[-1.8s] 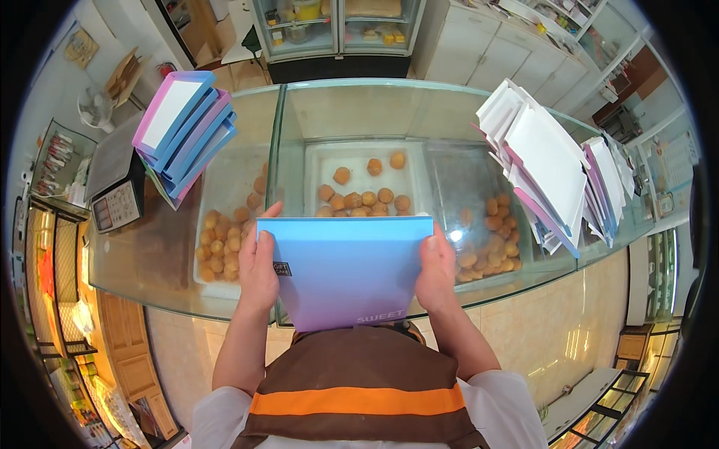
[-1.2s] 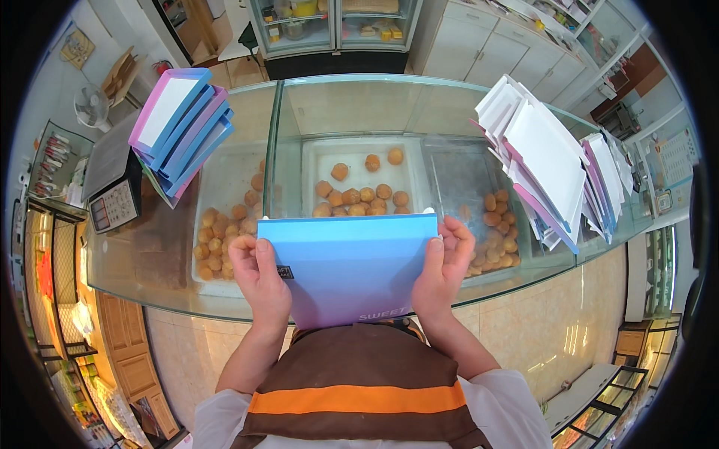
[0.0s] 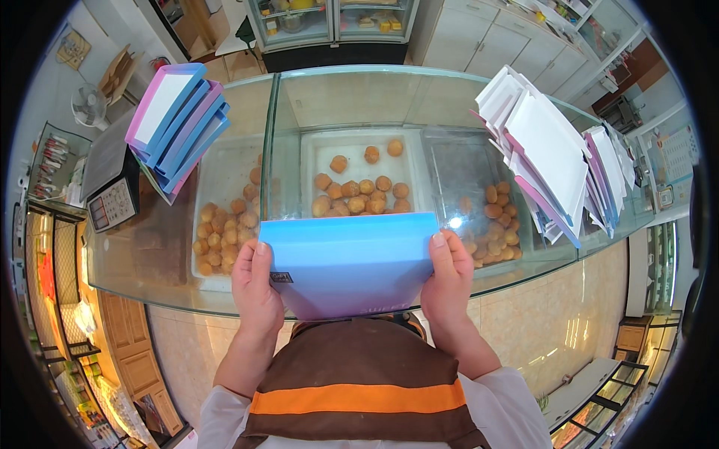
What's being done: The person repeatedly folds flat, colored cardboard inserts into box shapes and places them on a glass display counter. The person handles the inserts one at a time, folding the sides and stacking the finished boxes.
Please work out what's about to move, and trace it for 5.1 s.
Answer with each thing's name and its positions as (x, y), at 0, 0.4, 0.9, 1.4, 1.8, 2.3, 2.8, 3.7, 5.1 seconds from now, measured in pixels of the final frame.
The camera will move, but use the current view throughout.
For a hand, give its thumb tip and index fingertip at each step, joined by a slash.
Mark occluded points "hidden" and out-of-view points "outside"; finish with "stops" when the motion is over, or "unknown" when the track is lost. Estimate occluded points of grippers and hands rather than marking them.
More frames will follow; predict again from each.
pink and blue cardboard box: (349, 265) (358, 249) (361, 239) (372, 224) (356, 218) (357, 211) (355, 211) (363, 210) (139, 89)
left hand: (260, 243)/(271, 240) (305, 306)/(302, 302) (318, 286)/(314, 283) (323, 279)/(321, 277) (321, 276)/(320, 271) (386, 280)/(385, 266) (384, 285)/(380, 276) (319, 268)/(317, 268) (148, 133)/(150, 127)
right hand: (436, 237)/(422, 232) (422, 298)/(418, 294) (406, 283)/(399, 280) (355, 284)/(355, 281) (415, 273)/(402, 264) (405, 271)/(398, 258) (394, 281)/(394, 275) (419, 258)/(415, 252) (527, 172)/(537, 165)

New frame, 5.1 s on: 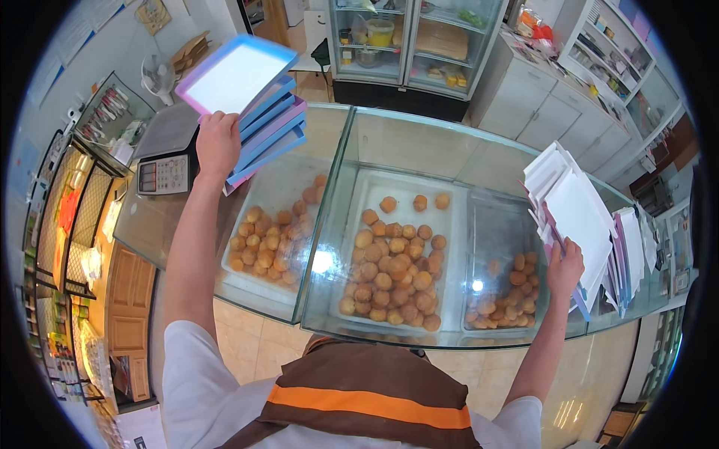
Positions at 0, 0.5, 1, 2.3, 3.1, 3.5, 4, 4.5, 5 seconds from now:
pink and blue cardboard box: (237, 79) (241, 101) (247, 104) stops
pink and blue cardboard box: (580, 224) (585, 223) (531, 191) (418, 275) (422, 292) (413, 286) (309, 139) (350, 164) (437, 274)
pink and blue cardboard box: hidden hidden (536, 208) (412, 296) (410, 320) (400, 321) (623, 214) (569, 224) (569, 220)
left hand: (234, 122)/(236, 117) (238, 127)/(232, 114) (326, 174)/(297, 126) (298, 260)/(313, 235) (341, 291)/(346, 292) (348, 298)/(339, 285) (260, 153)/(266, 159) (287, 211)/(288, 208) (335, 237)/(339, 223)
right hand: (557, 246)/(567, 240) (580, 246)/(584, 239) (625, 275)/(623, 257) (512, 293)/(478, 269) (488, 321)/(508, 266) (443, 314)/(484, 283) (653, 347)/(663, 346) (527, 262)/(553, 243) (460, 278)/(458, 272)

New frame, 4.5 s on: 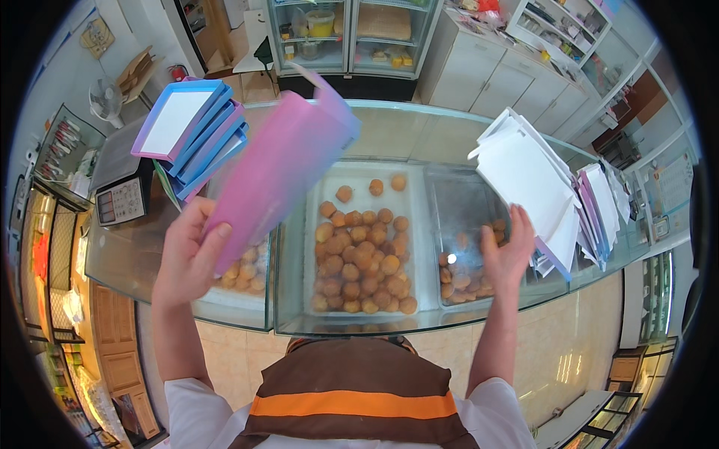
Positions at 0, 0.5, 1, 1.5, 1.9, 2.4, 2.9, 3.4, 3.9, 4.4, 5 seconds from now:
pink and blue cardboard box: (281, 163) (369, 268) (364, 282) (371, 280) (376, 273) (369, 246) (364, 286) (366, 258) (355, 257) (357, 244) (383, 224)
left hand: (226, 224)/(227, 220) (273, 243)/(272, 228) (287, 254)/(294, 221) (277, 264)/(272, 267) (289, 241)/(294, 220) (269, 218)/(283, 218) (279, 282)/(283, 280) (282, 228)/(296, 232) (309, 315)/(308, 316) (304, 304)/(305, 300) (393, 293)/(395, 286)
right hand: (491, 230)/(515, 206) (414, 262)/(412, 256) (461, 236)/(424, 231) (471, 251)/(460, 255) (471, 255)/(466, 255) (471, 220)/(462, 212) (452, 287)/(444, 290) (459, 234)/(437, 236) (397, 318)/(394, 316) (410, 297)/(391, 274) (421, 299)/(411, 264)

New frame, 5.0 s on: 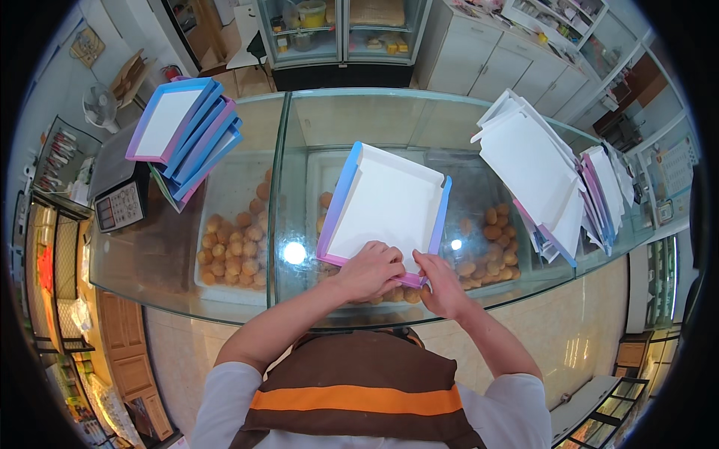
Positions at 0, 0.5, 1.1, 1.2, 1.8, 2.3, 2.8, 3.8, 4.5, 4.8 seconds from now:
pink and blue cardboard box: (384, 213) (384, 212) (384, 247) (371, 273) (367, 280) (367, 277) (369, 278) (353, 252) (370, 233) (371, 231)
left hand: (397, 284)/(399, 276) (399, 286)/(395, 280) (278, 249)/(304, 244) (273, 240)/(297, 226) (281, 259)/(276, 259) (278, 252)/(290, 240) (283, 255)/(292, 259) (313, 312)/(318, 304) (397, 293)/(399, 287) (371, 292)/(371, 287)
right hand: (425, 289)/(414, 254) (407, 292)/(413, 283) (475, 213)/(462, 205) (458, 223)/(438, 219) (444, 252)/(444, 253) (440, 257)/(439, 255) (449, 255)/(438, 258) (408, 291)/(392, 267) (424, 289)/(420, 271) (418, 294)/(422, 289)

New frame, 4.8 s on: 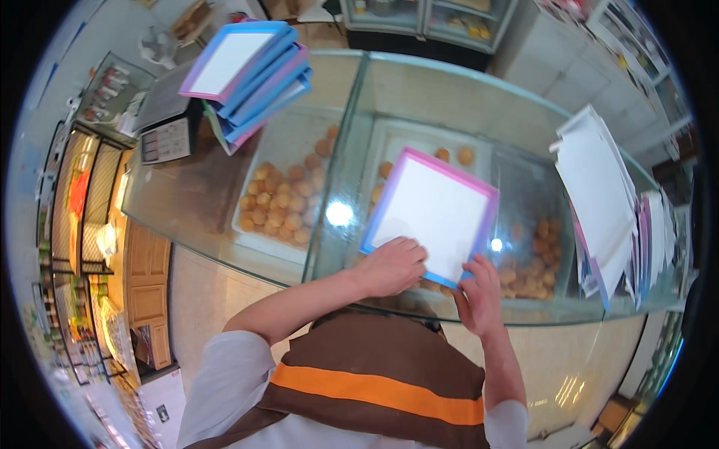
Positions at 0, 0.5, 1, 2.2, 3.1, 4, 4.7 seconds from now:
pink and blue cardboard box: (431, 217) (289, 9) (238, 43) (231, 53) stops
pink and blue cardboard box: (595, 193) (595, 193) (595, 193) (428, 248) (405, 247) (392, 244) (408, 212)
left hand: (414, 278)/(415, 273) (251, 84)/(259, 77) (214, 60)/(213, 56) (406, 302)/(345, 140) (330, 214)/(343, 195) (313, 189)/(326, 188) (281, 205)/(291, 198)
right hand: (458, 291)/(464, 288) (445, 384)/(467, 349) unknown

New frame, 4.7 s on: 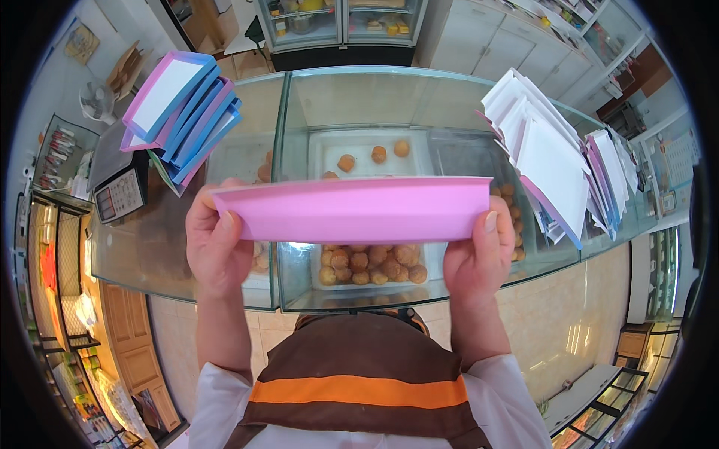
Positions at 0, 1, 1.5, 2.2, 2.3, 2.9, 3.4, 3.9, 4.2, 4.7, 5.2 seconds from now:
pink and blue cardboard box: (354, 211) (364, 210) (365, 205) (388, 184) (388, 188) (365, 250) (371, 253) (368, 252) (372, 244) (364, 236) (370, 228)
left hand: (227, 217)/(235, 210) (317, 275)/(321, 268) (387, 277)/(389, 271) (266, 224)/(290, 198) (273, 228)/(294, 201) (279, 209)/(286, 193) (286, 223)/(288, 228) (285, 228)/(295, 228) (281, 253)/(289, 251) (317, 287)/(323, 279) (395, 290)/(397, 282)
right hand: (492, 210)/(467, 206) (430, 273)/(406, 253) (417, 275)/(410, 257) (467, 195)/(450, 185) (464, 195)/(447, 185) (448, 217)/(428, 208) (455, 227)/(454, 237) (452, 231)/(440, 225) (457, 247)/(446, 244) (416, 281)/(397, 257) (430, 277)/(405, 246)

